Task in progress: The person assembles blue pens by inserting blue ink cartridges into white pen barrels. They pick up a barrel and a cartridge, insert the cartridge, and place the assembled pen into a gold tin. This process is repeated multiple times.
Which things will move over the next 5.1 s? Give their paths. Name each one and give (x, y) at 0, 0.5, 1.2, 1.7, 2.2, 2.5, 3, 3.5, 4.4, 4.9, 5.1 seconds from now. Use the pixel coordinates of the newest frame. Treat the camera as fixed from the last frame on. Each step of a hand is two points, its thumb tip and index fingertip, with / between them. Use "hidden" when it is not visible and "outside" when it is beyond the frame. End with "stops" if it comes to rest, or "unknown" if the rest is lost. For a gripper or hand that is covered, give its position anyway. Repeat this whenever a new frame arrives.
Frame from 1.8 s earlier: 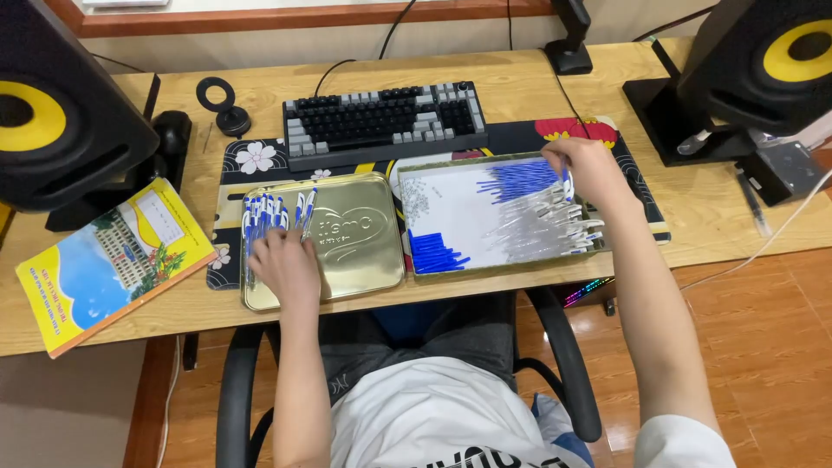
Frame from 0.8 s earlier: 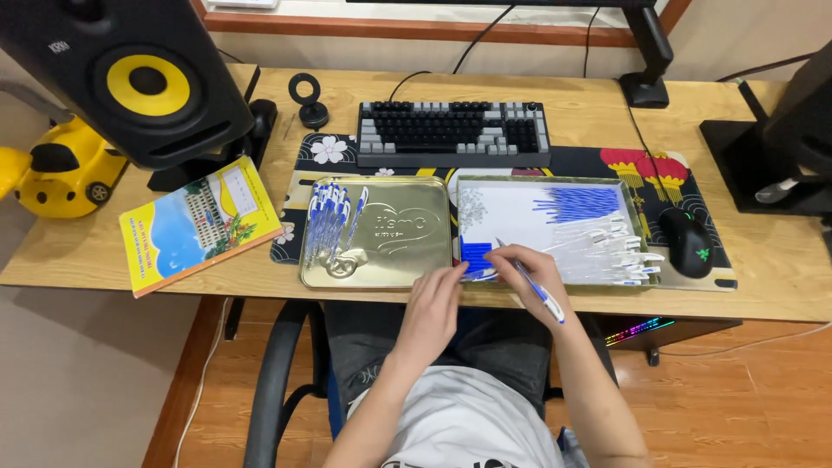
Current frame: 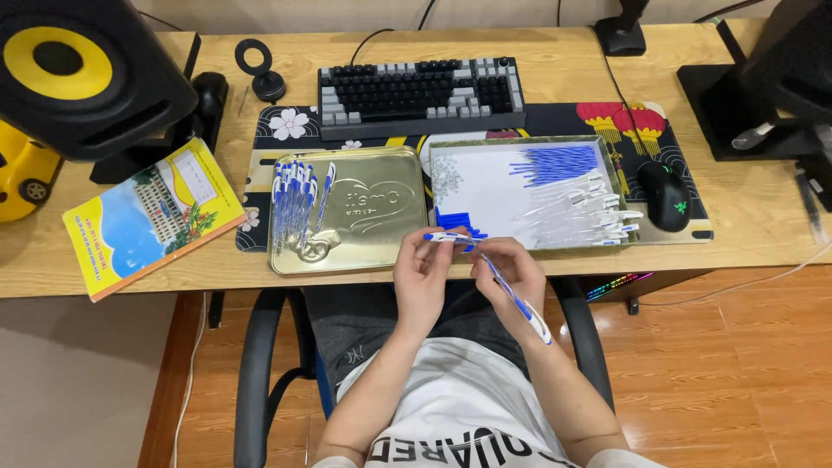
blue and white pen: (516, 299) (520, 300) (508, 281) (508, 255) (489, 266) (508, 266) (517, 261) (557, 232) (662, 187) (633, 244) (620, 244)
pen with clear barrel and white clip: (468, 241) (469, 243) (466, 243) (409, 228) (381, 221) (410, 230) (489, 209) (527, 198) (638, 140) (603, 220) (586, 217)
thin blue ink cartridge: hidden hidden hidden hidden hidden hidden hidden (483, 236) (497, 196) (546, 152) (556, 155)
blue pen plunger: hidden hidden hidden (473, 225) (456, 243) hidden hidden hidden hidden hidden hidden
left hand: (448, 242)/(443, 232) (451, 249)/(444, 236) (463, 247)/(461, 233) (404, 232)/(408, 218) (384, 230)/(375, 211) (371, 228)/(363, 219) (469, 261)/(476, 262) (469, 261)/(474, 262) (477, 213)/(474, 214) (527, 149)/(522, 137) (419, 156)/(412, 145)
right hand: (477, 259)/(481, 246) (472, 253)/(471, 244) (471, 249)/(471, 231) (473, 229)/(467, 219) (445, 241)/(445, 239) (465, 238)/(459, 244) (478, 217)/(476, 219) (497, 199)/(496, 206) (628, 156)/(622, 150) (606, 221)/(606, 218) (596, 225)/(600, 218)

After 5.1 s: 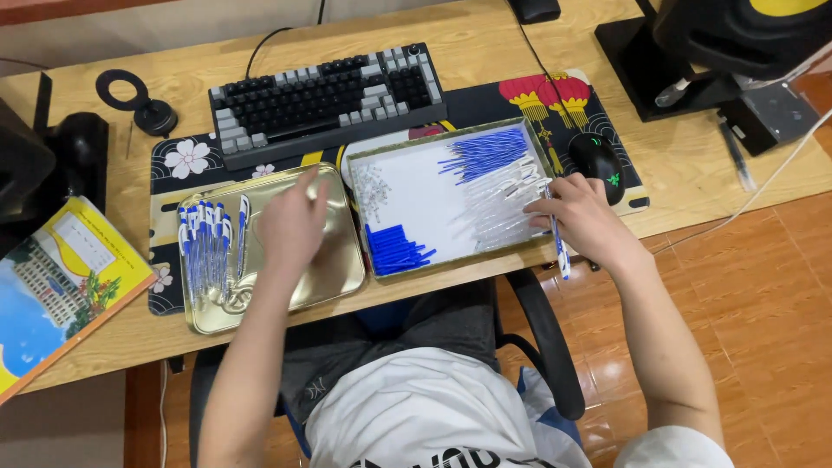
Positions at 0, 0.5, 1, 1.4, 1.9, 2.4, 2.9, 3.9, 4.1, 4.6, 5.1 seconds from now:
blue and white pen: (558, 241) (520, 261) (460, 285) (430, 318) (446, 305) (468, 313) (471, 335) (436, 331) (435, 306) (413, 327) (418, 268)
pen with clear barrel and white clip: hidden hidden (294, 279) (369, 309) (364, 257) (410, 267) (409, 284) (358, 296) (354, 288) (366, 306) (301, 294)
blue pen plunger: hidden hidden hidden hidden hidden hidden hidden hidden hidden (378, 303) (374, 252)
left hand: (328, 188)/(321, 174) (238, 256)/(226, 250) (292, 299)/(289, 279) (368, 317)/(365, 286) (339, 266)/(336, 254) (387, 283)/(382, 272) (377, 297)/(378, 285) (342, 307)/(348, 284) (341, 304)/(344, 279) (368, 303)/(359, 290) (301, 300)/(297, 283)
right hand: (530, 226)/(534, 216) (474, 238)/(469, 236) (409, 257)/(389, 244) (380, 306)/(372, 298) (394, 283)/(390, 265) (422, 281)/(416, 274) (424, 296)/(420, 290) (371, 300)/(365, 296) (370, 291)/(362, 288) (363, 312)/(359, 293) (372, 259)/(372, 248)

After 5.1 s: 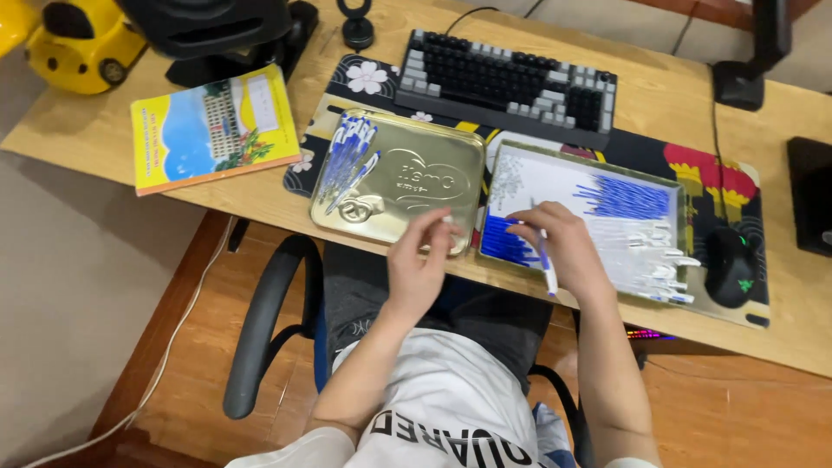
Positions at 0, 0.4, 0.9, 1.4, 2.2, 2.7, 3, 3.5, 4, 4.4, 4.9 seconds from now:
blue and white pen: (545, 257) (520, 265) (557, 256) (684, 205) (541, 169) (701, 230) (700, 290) (685, 294) (686, 291) (683, 292) (775, 343)
pen with clear barrel and white clip: (447, 224) (448, 231) (534, 215) (673, 147) (515, 148) (666, 167) (664, 251) (639, 253) (616, 241) (616, 241) hidden
thin blue ink cartridge: hidden hidden hidden (520, 196) (478, 184) (545, 172) (614, 181) hidden hidden hidden hidden
blue pen plunger: (512, 224) (497, 243) hidden hidden hidden hidden hidden hidden hidden hidden hidden
left hand: (444, 228)/(449, 213) (406, 195)/(407, 201) (492, 231)/(494, 231) (486, 215)/(487, 212) (453, 208)/(454, 206) (506, 184)/(502, 177) (590, 170)/(584, 167) outside outside outside (469, 206)/(472, 187)
right hand: (509, 229)/(512, 220) (484, 246)/(489, 235) (526, 214)/(521, 209) (667, 141)/(645, 141) (515, 167)/(515, 166) (667, 186)/(665, 179) (676, 260)/(674, 248) (660, 273)/(652, 260) (657, 259)/(655, 248) (649, 257)/(648, 247) (767, 307)/(721, 272)

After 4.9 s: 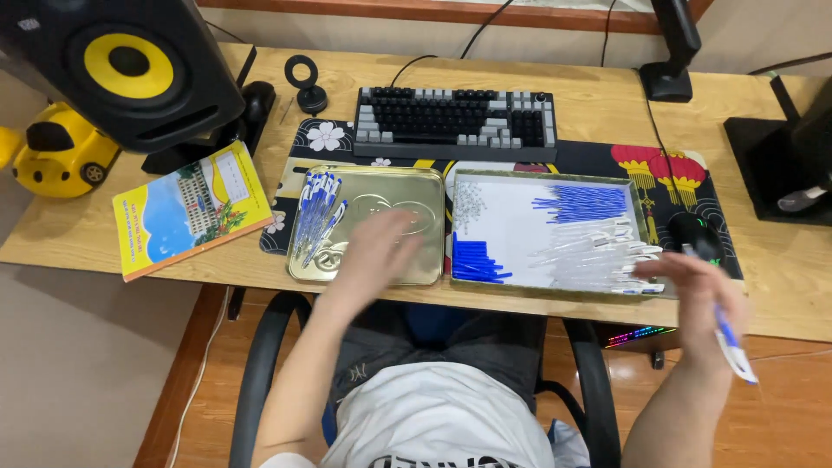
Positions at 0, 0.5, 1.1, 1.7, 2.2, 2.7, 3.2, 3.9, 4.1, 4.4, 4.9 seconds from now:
blue and white pen: (722, 319) (742, 371) (504, 332) (485, 314) (490, 303) (521, 268) (518, 266) (556, 253) (608, 196) (564, 199) (674, 221)
pen with clear barrel and white clip: hidden hidden (464, 297) (435, 265) (425, 272) (418, 240) (414, 255) (527, 203) (577, 147) (531, 168) (643, 175)
thin blue ink cartridge: hidden hidden hidden hidden hidden hidden hidden (476, 242) (475, 213) (458, 188) (495, 175)
blue pen plunger: hidden hidden hidden hidden hidden (487, 235) (507, 264) stops
left hand: (421, 239)/(421, 222) (333, 224)/(332, 226) (459, 304)/(465, 292) (412, 273)/(401, 262) (431, 272)/(421, 260) (416, 261)/(420, 234) (390, 253)/(386, 243) (464, 252)/(466, 247) (442, 234)/(442, 229) (435, 198)/(437, 193) (470, 182)/(469, 176)
right hand: (704, 286)/(663, 260) (754, 313)/(721, 299) (474, 291)/(467, 283) (441, 280)/(438, 270) (466, 278)/(446, 258) (477, 243)/(474, 233) (498, 246)/(500, 253) (513, 204)/(510, 202) (573, 148)/(563, 146) (522, 170)/(523, 173) (633, 175)/(628, 174)

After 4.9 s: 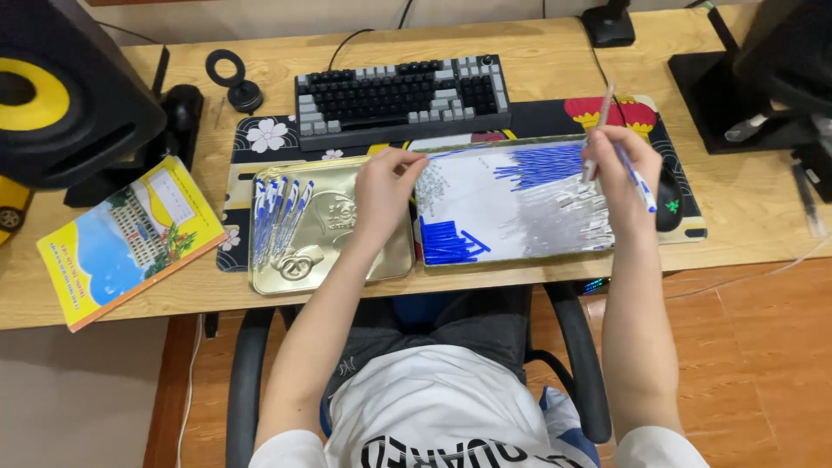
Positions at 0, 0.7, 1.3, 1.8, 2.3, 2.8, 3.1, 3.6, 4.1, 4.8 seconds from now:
blue and white pen: (633, 175) (616, 251) (613, 247) (478, 193) (463, 192) (465, 190) (505, 239) (530, 291) (534, 285) (525, 281)
pen with clear barrel and white clip: (598, 133) (583, 220) (562, 212) hidden hidden hidden hidden hidden hidden hidden
pen with clear barrel and white clip: hidden hidden hidden hidden hidden hidden (365, 215) (472, 226) (480, 229) (458, 228)
left hand: (427, 165)/(425, 159) (478, 169)/(478, 171) (411, 172)/(418, 167) (345, 231)/(338, 224) (294, 215)/(285, 205) (310, 209)/(296, 199) (375, 223)/(366, 206) (460, 222)/(457, 207) (469, 233)/(462, 217) (459, 233)/(459, 221)
right hand: (588, 134)/(583, 134) (593, 233)/(593, 219) (582, 224)/(578, 212) (463, 177)/(456, 169) (440, 181)/(437, 168) (441, 176)/(438, 155) (476, 206)/(450, 205) (490, 259)/(487, 244) (498, 245)/(490, 234) (497, 239)/(478, 223)

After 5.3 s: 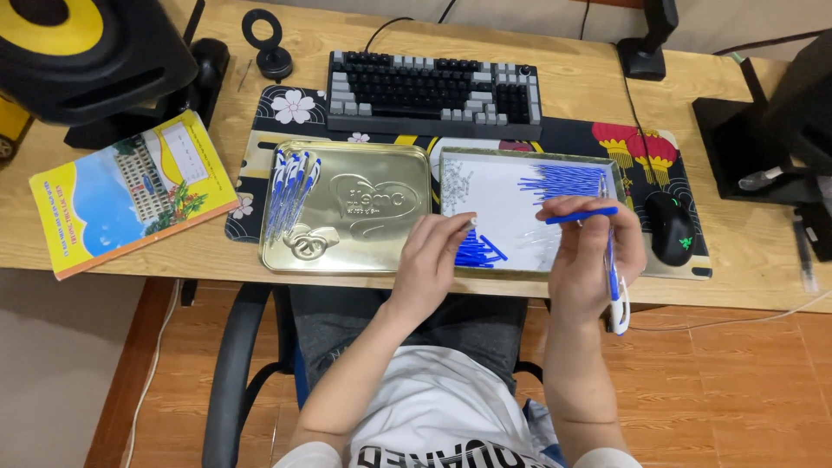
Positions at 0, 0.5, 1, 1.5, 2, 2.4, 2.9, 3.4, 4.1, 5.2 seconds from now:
blue and white pen: (611, 260) (492, 252) (535, 253) (553, 169) (539, 172) (596, 230) (636, 228) (644, 263) (599, 258) (549, 297)
pen with clear barrel and white clip: (471, 221) (393, 256) (523, 215) (535, 150) (523, 146) (549, 190) (601, 215) (595, 234) hidden hidden
pen with clear barrel and white clip: hidden hidden hidden hidden hidden hidden hidden hidden (336, 200) (506, 231)
thin blue ink cartridge: hidden hidden hidden (436, 188) (446, 164) (518, 184) hidden hidden hidden hidden
blue pen plunger: (580, 216) (468, 248) hidden hidden hidden hidden hidden hidden hidden hidden
left hand: (463, 232)/(475, 215) (370, 223)/(372, 210) (469, 234)/(467, 240) (410, 203)/(407, 205) (431, 173)/(432, 168) (509, 184)/(506, 176) (323, 187)/(314, 177) (316, 195)/(315, 183) (326, 223)/(338, 181) (476, 232)/(487, 214)
right hand: (600, 216)/(584, 208) (467, 243)/(465, 239) (505, 214)/(500, 216) (525, 143)/(513, 153) (511, 149)/(503, 157) (554, 194)/(545, 189) (618, 211)/(617, 200) (612, 251)/(614, 239) (566, 242)/(560, 234) (511, 248)/(512, 240)

